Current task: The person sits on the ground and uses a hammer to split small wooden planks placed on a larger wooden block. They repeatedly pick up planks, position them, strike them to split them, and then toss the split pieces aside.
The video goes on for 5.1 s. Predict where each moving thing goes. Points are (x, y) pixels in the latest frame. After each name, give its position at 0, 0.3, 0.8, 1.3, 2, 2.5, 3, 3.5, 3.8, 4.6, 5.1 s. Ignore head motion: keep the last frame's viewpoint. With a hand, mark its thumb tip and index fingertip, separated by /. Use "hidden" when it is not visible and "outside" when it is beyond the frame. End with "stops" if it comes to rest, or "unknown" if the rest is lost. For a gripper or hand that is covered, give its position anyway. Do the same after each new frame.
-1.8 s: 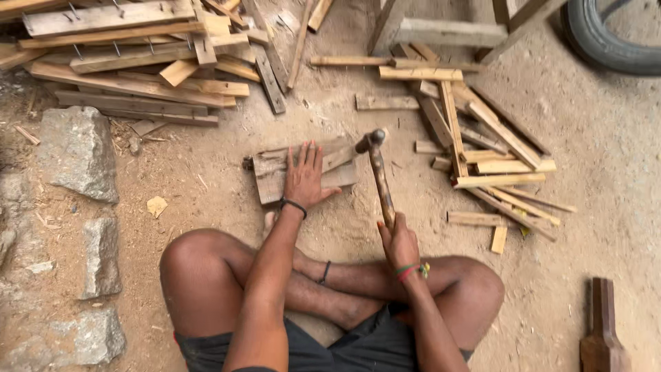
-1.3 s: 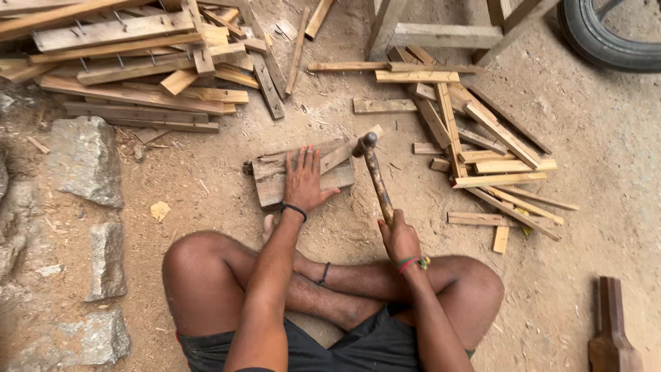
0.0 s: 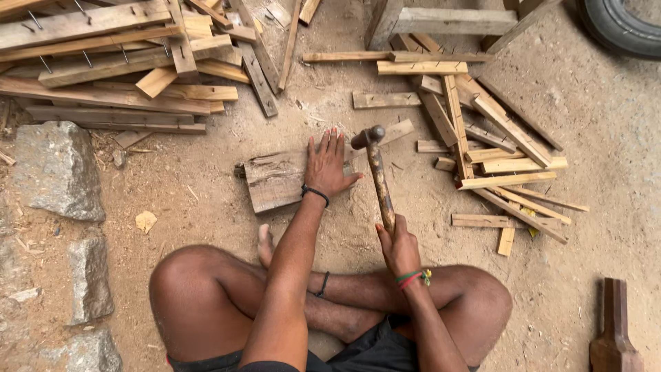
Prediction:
ball-peen hammer with wooden handle: (379, 179) (388, 182) (382, 178) (375, 180) (385, 189) (395, 216) (395, 215) (396, 209) (398, 210) (387, 215) (392, 212)
grey-brown wooden plank: (364, 145) (364, 149) (364, 146) (369, 141) (364, 136) (396, 124) outside hidden hidden hidden hidden
pale wooden plank with nails: (386, 99) (386, 99) (386, 99) (386, 99) (386, 99) (386, 99) (386, 99) (386, 99) (386, 99) (402, 88) (336, 155)
left hand: (363, 175)/(341, 133) (362, 177)/(341, 134) (362, 175)/(340, 133) (360, 173)/(338, 133) (354, 161)/(337, 129) (363, 150)/(354, 123) outside (255, 127)/(241, 99) (349, 116)/(345, 96) (392, 74)/(361, 84) (288, 182)/(277, 162)
right hand: (379, 225)/(391, 221) (379, 230)/(392, 227) (380, 226)/(392, 225) (375, 224)/(388, 223) (382, 229)/(388, 231) (385, 232)/(390, 240) (384, 230)/(392, 239) (386, 229)/(393, 236) (385, 234)/(397, 234) (378, 241)/(393, 244) (379, 236)/(390, 239)

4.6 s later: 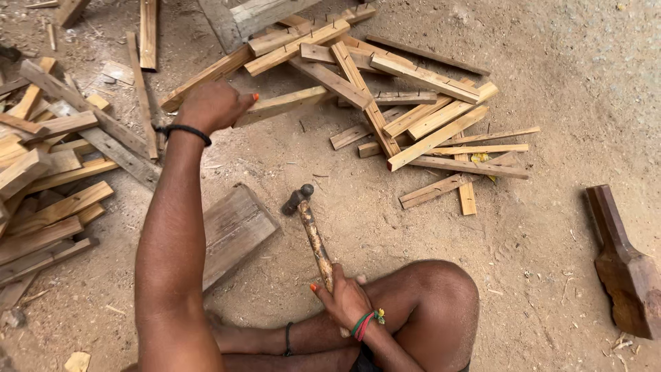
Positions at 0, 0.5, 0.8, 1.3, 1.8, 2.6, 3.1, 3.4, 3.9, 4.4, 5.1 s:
ball-peen hammer with wooden handle: (317, 248) (320, 242) (326, 250) (323, 246) (358, 220) (340, 187) (329, 197) (340, 180) (323, 212) (439, 253) (349, 210)
pale wooden plank with nails: (277, 104) (237, 210) (229, 226) (230, 214) (234, 212) (233, 209) (231, 215) (229, 210) (235, 215) (244, 207) (246, 204)
left hand: (255, 97)/(228, 121) (193, 263)/(173, 247) (208, 273)/(164, 232) (214, 256)/(172, 221) (212, 257)/(185, 224) (214, 253)/(188, 221) (209, 256)/(182, 226) (211, 254)/(185, 225) (212, 253)/(188, 225) (223, 250)/(203, 220) (224, 242)/(200, 213)
right hand: (315, 283)/(335, 275) (314, 277)/(332, 269) (320, 278)/(330, 275) (325, 274)/(332, 272) (350, 280)/(363, 267) (337, 250)/(355, 234) (342, 234)/(353, 226) (343, 234)/(356, 227) (348, 244)/(356, 232) (360, 277)/(382, 256) (345, 264)/(359, 262)

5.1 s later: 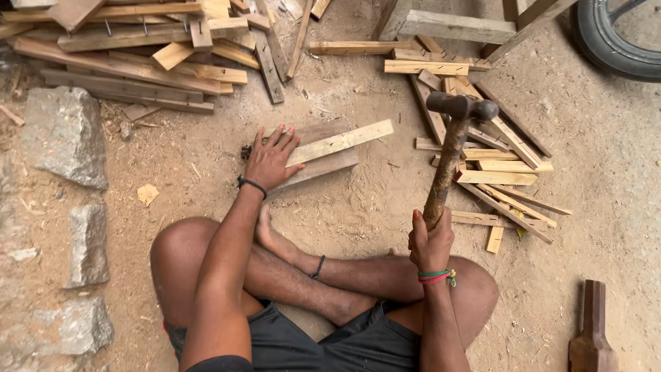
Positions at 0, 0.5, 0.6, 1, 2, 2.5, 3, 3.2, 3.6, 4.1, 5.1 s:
ball-peen hammer with wooden handle: (448, 160) (541, 164) (567, 177) (416, 149) (375, 192) (340, 213) (361, 227) stops
pale wooden plank with nails: (336, 143) (354, 133) (354, 130) (354, 133) (354, 132) (349, 127) (347, 157) (353, 179) (410, 145) (409, 145) (396, 153)
left hand: (305, 163)/(297, 132) (326, 157)/(315, 127) (327, 154)/(315, 125) (327, 154)/(316, 126) (321, 154)/(313, 131) (322, 155)/(311, 132) (304, 136)/(312, 134) (327, 136)/(333, 139) (310, 146)/(277, 84) (309, 183)/(302, 134) (300, 189)/(306, 146)
right hand: (414, 207)/(425, 212) (459, 208)/(472, 205) (480, 202)/(493, 196) (393, 192)/(400, 193) (367, 221)/(373, 223) (355, 241)/(361, 249) (403, 207)/(444, 191) (368, 209)/(384, 183) (393, 199)/(391, 195) (392, 195)/(390, 194) (381, 198)/(379, 197)

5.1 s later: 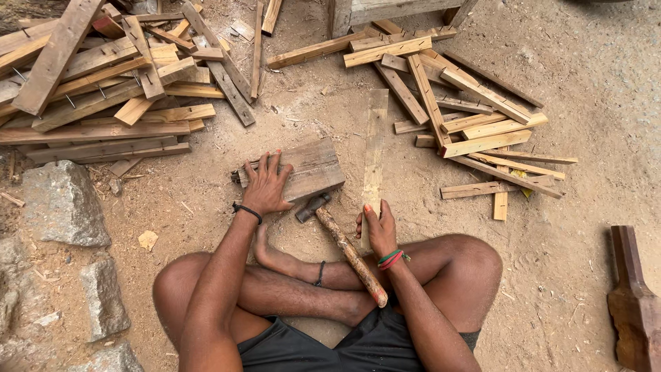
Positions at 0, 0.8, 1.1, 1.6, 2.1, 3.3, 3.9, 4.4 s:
ball-peen hammer with wooden handle: (343, 245) (357, 250) (328, 241) (344, 236) (368, 234) (358, 166) (372, 227) (368, 228)
pale wooden plank with nails: (374, 157) (330, 197) (331, 173) (335, 172) (327, 177) (323, 174) (303, 139) (58, 1)
left hand: (293, 208)/(290, 166) (331, 209)/(317, 204) (324, 188)/(314, 193) (325, 188)/(315, 192) (320, 194)/(310, 198) (319, 196)/(308, 203) (292, 182)/(275, 176) outside
right hand: (367, 205)/(366, 203) (321, 230)/(324, 228) (354, 243)/(361, 236) (345, 234)/(349, 236) (368, 239)/(371, 235) (368, 190)/(385, 169) (368, 218)/(376, 222) (365, 231)/(382, 233)

